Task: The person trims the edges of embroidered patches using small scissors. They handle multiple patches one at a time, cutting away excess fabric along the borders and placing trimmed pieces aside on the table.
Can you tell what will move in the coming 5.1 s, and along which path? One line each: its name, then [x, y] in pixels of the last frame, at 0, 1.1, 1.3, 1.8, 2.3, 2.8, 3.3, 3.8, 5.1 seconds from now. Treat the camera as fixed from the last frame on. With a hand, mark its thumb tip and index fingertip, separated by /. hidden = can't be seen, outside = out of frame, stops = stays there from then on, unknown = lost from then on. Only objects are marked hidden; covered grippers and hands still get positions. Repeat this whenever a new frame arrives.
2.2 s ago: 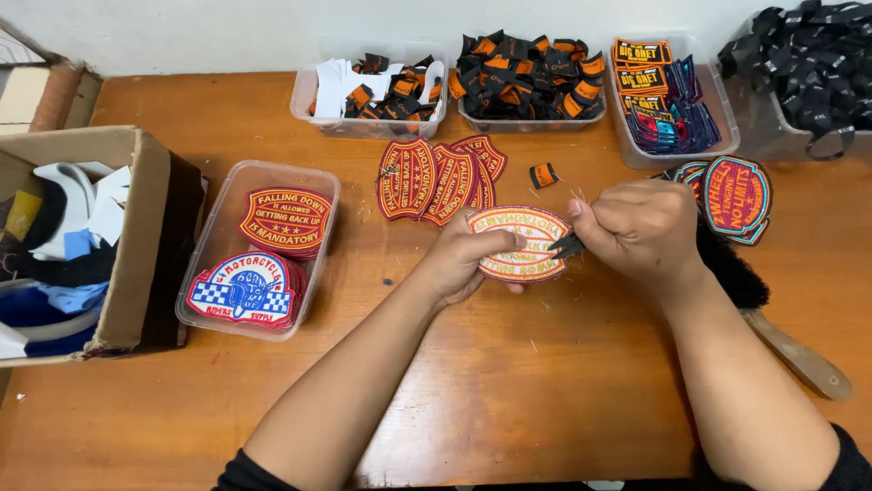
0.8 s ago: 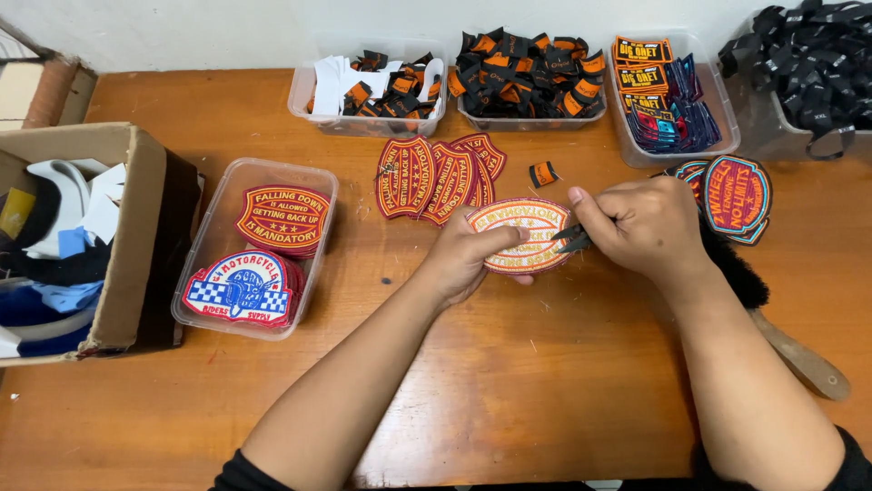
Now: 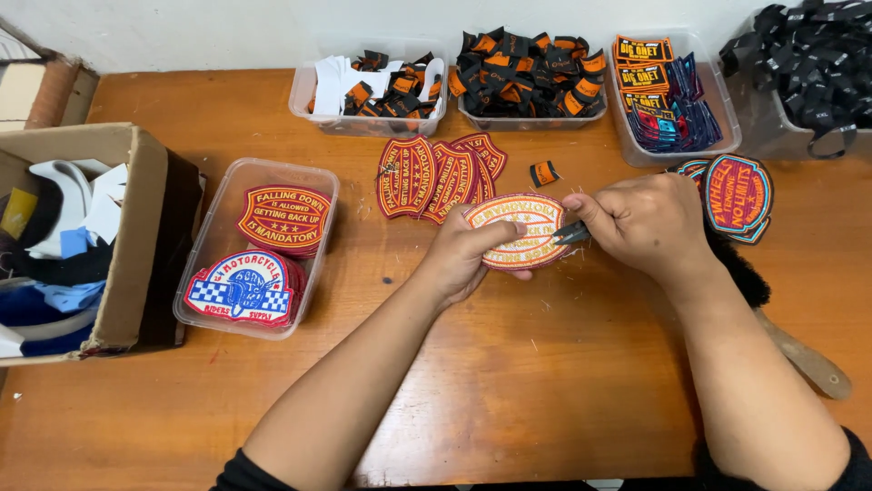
red and yellow embroidered shield patch: [519, 233] [514, 228] [514, 228] [514, 227] [515, 229] [517, 231] [515, 229] [520, 227] [524, 216]
small black-bladed thread snips: [579, 232] [577, 231] [577, 231] [576, 231] [577, 231] [579, 233] [577, 230] [597, 205] [603, 193]
left hand: [532, 230]/[536, 218] [528, 222]/[532, 215] [529, 222]/[534, 215] [528, 221]/[533, 214] [531, 224]/[535, 216] [533, 227]/[535, 217] [532, 226]/[534, 217] [532, 225]/[534, 216] [496, 192]/[543, 217]
right hand: [572, 184]/[629, 229] [571, 196]/[624, 228] [573, 196]/[622, 230] [569, 193]/[624, 231] [572, 191]/[628, 234] [573, 189]/[631, 230] [572, 190]/[626, 228] [600, 164]/[629, 226] [532, 221]/[581, 177]

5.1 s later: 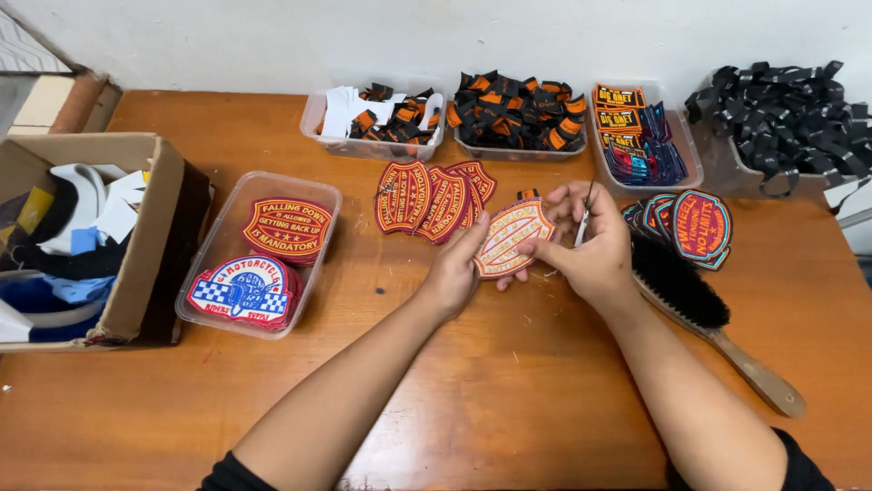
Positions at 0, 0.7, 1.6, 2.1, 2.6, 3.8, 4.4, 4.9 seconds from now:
red and yellow embroidered shield patch: [512, 239] [509, 267] [460, 351] [457, 337] [460, 354] [445, 363] [446, 381] [457, 381]
small black-bladed thread snips: [583, 221] [580, 225] [510, 304] [523, 300] [519, 304] [517, 312] [467, 351] [467, 349]
left hand: [487, 215]/[529, 241] [485, 247]/[496, 241] [446, 367]/[435, 330] [433, 356]/[439, 339] [442, 357]/[439, 344] [436, 368]/[397, 331] [435, 375]/[414, 334] [440, 388]/[416, 342]
right hand: [519, 244]/[564, 206] [537, 219]/[570, 242] [464, 304]/[503, 326] [465, 309]/[511, 316] [463, 310]/[508, 327] [469, 319]/[502, 334] [438, 370]/[431, 341] [449, 339]/[447, 344]

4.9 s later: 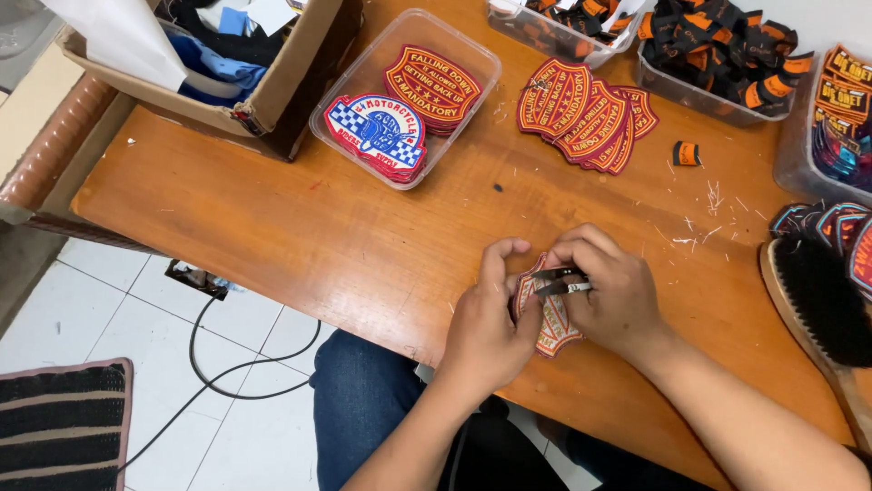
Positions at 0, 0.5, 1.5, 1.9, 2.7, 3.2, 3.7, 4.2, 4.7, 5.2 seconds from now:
red and yellow embroidered shield patch: [549, 307] [529, 303] [541, 313] stops
small black-bladed thread snips: [568, 281] [615, 253] [562, 273] [561, 277] [569, 277] [580, 266] [563, 276] stops
left hand: [532, 306]/[524, 252] [526, 283]/[525, 246] [542, 288]/[541, 257] [541, 289]/[535, 268] [546, 291]/[545, 261] [537, 283]/[532, 262] [543, 288]/[535, 264] [543, 290]/[534, 264] [545, 288]/[539, 257] [546, 290]/[541, 258]
right hand: [551, 265]/[549, 268] [593, 287]/[584, 226] [577, 244]/[608, 287] [586, 245]/[603, 284] [579, 238]/[611, 294] [598, 236]/[623, 280] [585, 244]/[601, 281] [585, 243]/[603, 284] [583, 236]/[612, 290] [579, 243]/[610, 294]

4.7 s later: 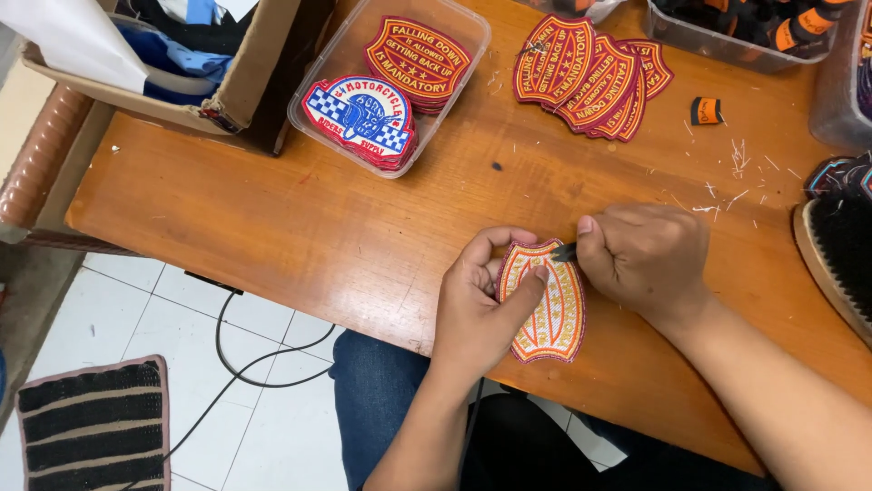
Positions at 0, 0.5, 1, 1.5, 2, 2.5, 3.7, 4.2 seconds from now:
red and yellow embroidered shield patch: [542, 300] [543, 302] [545, 298] [559, 273] [549, 265] [558, 280] [560, 280] [543, 282]
small black-bladed thread snips: [570, 252] [566, 255] [611, 234] [619, 218] [641, 204] [626, 221] [633, 207] [588, 225]
left hand: [547, 269]/[540, 235] [549, 270]/[542, 237] [541, 266]/[540, 238] [568, 273]/[548, 237] [543, 253]/[546, 254] [560, 272]/[563, 263] [557, 272]/[563, 260] [544, 257]/[557, 238]
right hand: [586, 210]/[622, 265] [582, 217]/[620, 269] [624, 199]/[606, 245] [585, 212]/[585, 230] [608, 190]/[594, 193] [557, 252]/[572, 217] [593, 209]/[576, 196] [565, 225]/[578, 213]

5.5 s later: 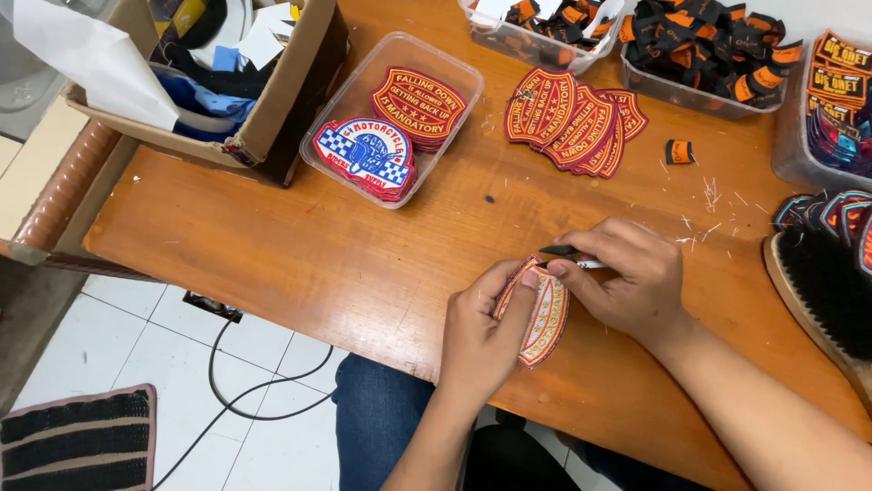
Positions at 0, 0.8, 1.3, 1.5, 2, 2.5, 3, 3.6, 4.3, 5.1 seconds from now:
small black-bladed thread snips: [572, 258] [577, 264] [577, 264] [578, 265] [547, 261] [595, 250] [580, 288] [587, 260] [561, 271] [620, 241]
left hand: [529, 279]/[547, 272] [529, 281]/[550, 274] [531, 282]/[550, 271] [534, 283]/[552, 274] [533, 279]/[546, 263] [503, 273]/[531, 260] [530, 290]/[544, 266] [521, 281]/[533, 271] [531, 286]/[545, 273] [526, 285]/[542, 271]
right hand: [550, 255]/[557, 246] [547, 259]/[561, 259] [548, 257]/[562, 258] [549, 258]/[561, 259] [556, 261]/[542, 245] [571, 253]/[571, 230] [539, 279]/[543, 275] [602, 278]/[573, 249] [578, 245]/[581, 264] [653, 222]/[601, 252]

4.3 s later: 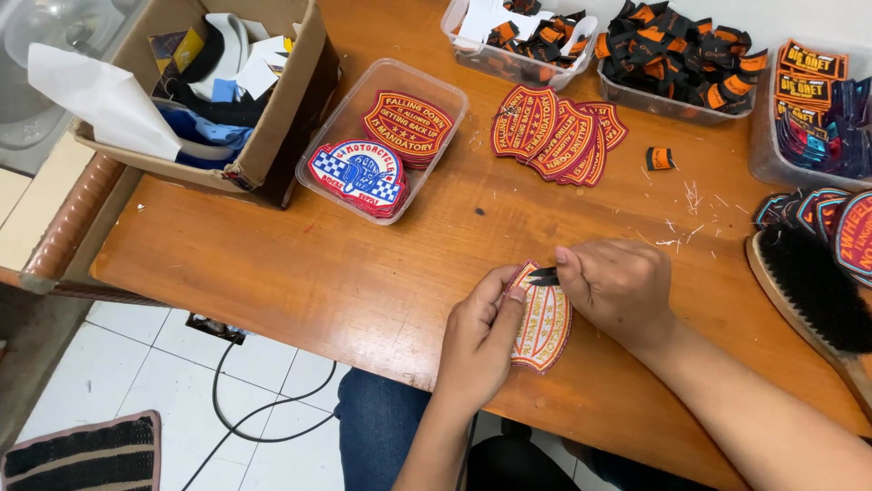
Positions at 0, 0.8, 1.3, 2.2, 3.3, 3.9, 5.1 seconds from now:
red and yellow embroidered shield patch: [537, 316] [536, 313] [531, 305] [522, 269] [650, 145] [632, 176] [727, 156]
small black-bladed thread snips: [550, 276] [605, 244] [605, 249] [598, 249] [709, 177] [705, 194] [766, 220]
left hand: [520, 290]/[535, 278] [516, 290]/[531, 276] [513, 284]/[525, 277] [444, 276]/[469, 256] [606, 178]/[594, 168] [592, 158]/[616, 171] [616, 171]/[594, 193]
right hand: [564, 249]/[570, 268] [634, 224]/[589, 255] [590, 251]/[585, 219] [556, 265]/[555, 263] [669, 169]/[667, 164] [656, 179]/[660, 171] [780, 184]/[776, 209]

